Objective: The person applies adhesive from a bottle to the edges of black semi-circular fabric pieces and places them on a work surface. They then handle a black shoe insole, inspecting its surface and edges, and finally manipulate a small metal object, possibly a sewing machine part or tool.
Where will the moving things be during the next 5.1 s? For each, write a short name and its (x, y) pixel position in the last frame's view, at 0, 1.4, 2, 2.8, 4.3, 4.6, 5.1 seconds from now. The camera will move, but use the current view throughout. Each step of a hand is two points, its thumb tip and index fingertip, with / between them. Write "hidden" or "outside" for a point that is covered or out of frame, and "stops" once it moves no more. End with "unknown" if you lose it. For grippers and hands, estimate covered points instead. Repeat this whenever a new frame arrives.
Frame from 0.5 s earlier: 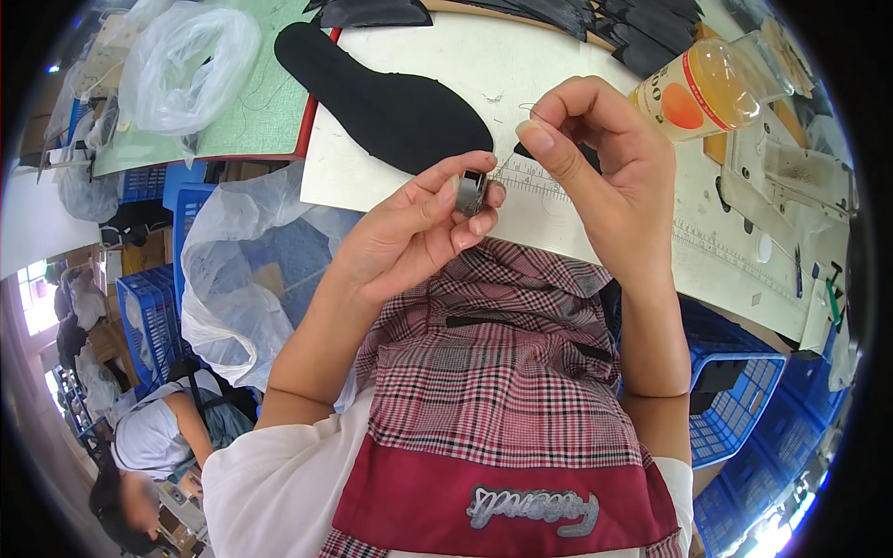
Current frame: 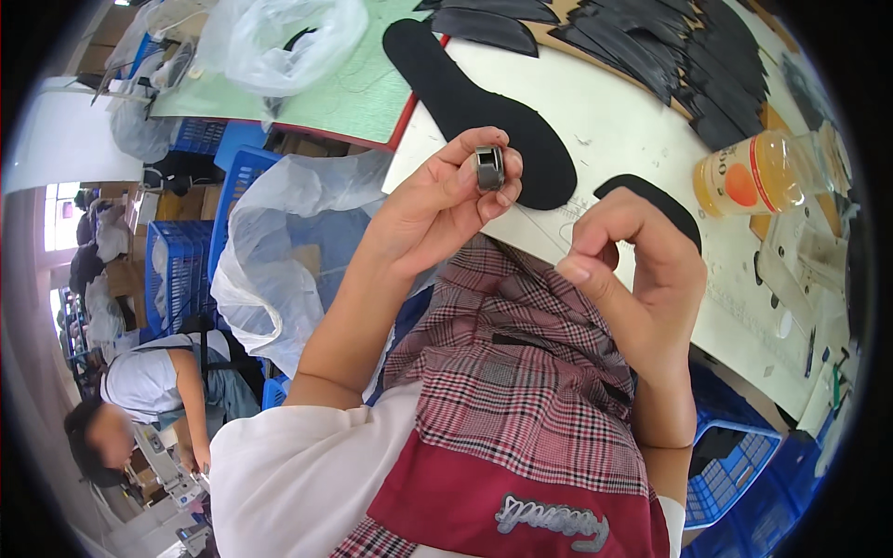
small metal bobbin case with bobbin: (488, 167) (437, 195) (428, 187) (414, 154) (421, 174) (428, 184) (455, 192)
left hand: (459, 168)/(502, 134) (404, 201)/(469, 170) (393, 194)/(455, 159) (381, 165)/(428, 123) (390, 175)/(434, 140) (399, 172)/(441, 147) (391, 133)/(493, 170)
right hand: (563, 262)/(589, 252) (450, 117)/(477, 114) (459, 116)/(483, 114) (428, 122)/(454, 115) (471, 70)/(501, 76) (473, 79)/(499, 89) (516, 52)/(540, 64)

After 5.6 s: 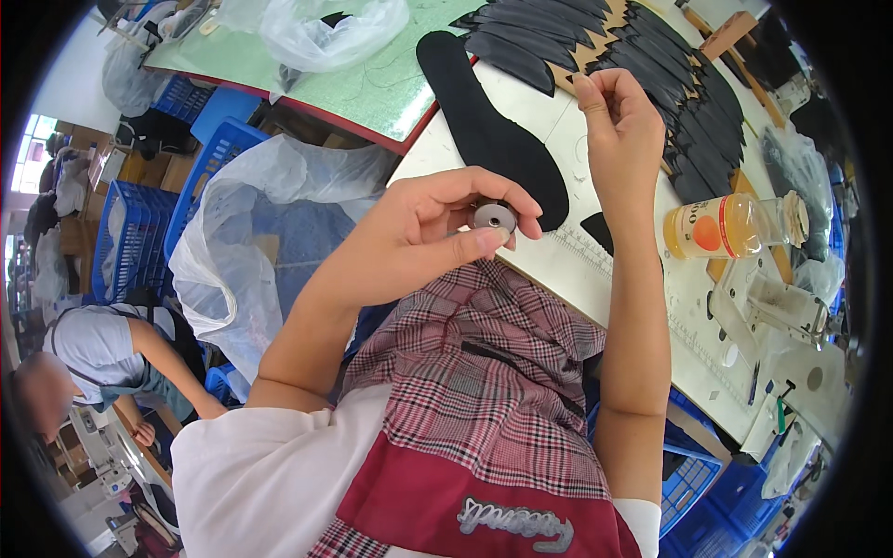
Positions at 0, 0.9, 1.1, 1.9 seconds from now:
small metal bobbin case with bobbin: (494, 220) (496, 256) (489, 259) (132, 163)
left hand: (505, 236)/(529, 214) (492, 211)/(519, 264) (486, 219)/(511, 265) (124, 165)/(123, 147)
right hand: (578, 81)/(587, 96) (621, 97)/(597, 111) (658, 93)/(631, 90) (423, 291)/(406, 242)

